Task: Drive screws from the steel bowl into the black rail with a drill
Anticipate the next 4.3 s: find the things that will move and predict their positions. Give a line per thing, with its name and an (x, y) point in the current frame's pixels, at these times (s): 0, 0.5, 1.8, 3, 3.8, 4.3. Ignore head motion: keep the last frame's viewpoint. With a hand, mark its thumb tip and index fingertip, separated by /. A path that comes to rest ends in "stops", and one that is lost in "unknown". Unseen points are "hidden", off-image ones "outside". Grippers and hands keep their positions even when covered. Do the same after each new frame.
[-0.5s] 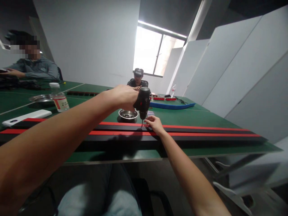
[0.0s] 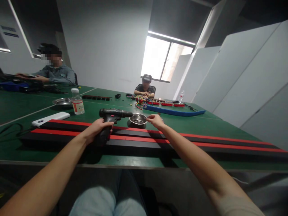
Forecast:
black cordless drill: (108, 118) (103, 120) (105, 121) (105, 122) (106, 117) (104, 107)
small screw: hidden hidden hidden (140, 120) (139, 120) (127, 128)
left hand: (116, 123)/(112, 126) (109, 124)/(107, 127) (109, 126)/(108, 127) (110, 127)/(108, 127) (112, 125)/(109, 128) (106, 113)/(102, 113)
right hand: (146, 120)/(146, 120) (136, 125)/(134, 123) (140, 116)/(141, 120) (139, 116)/(142, 120) (139, 117)/(141, 123) (138, 119)/(139, 122)

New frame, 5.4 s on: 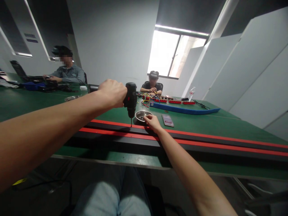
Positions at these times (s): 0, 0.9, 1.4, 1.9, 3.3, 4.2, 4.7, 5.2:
black cordless drill: (129, 97) (108, 108) (96, 114) (96, 116) (97, 119) (97, 120) (92, 110) (118, 101)
small screw: hidden hidden hidden hidden (139, 121) (138, 123) (132, 132) (130, 136)
right hand: (143, 117)/(143, 120) (141, 119)/(142, 117) (140, 119)/(142, 118) (139, 116)/(140, 118) (138, 119)/(140, 126) (138, 119)/(140, 127) (136, 121)/(139, 125) (137, 122)/(138, 125)

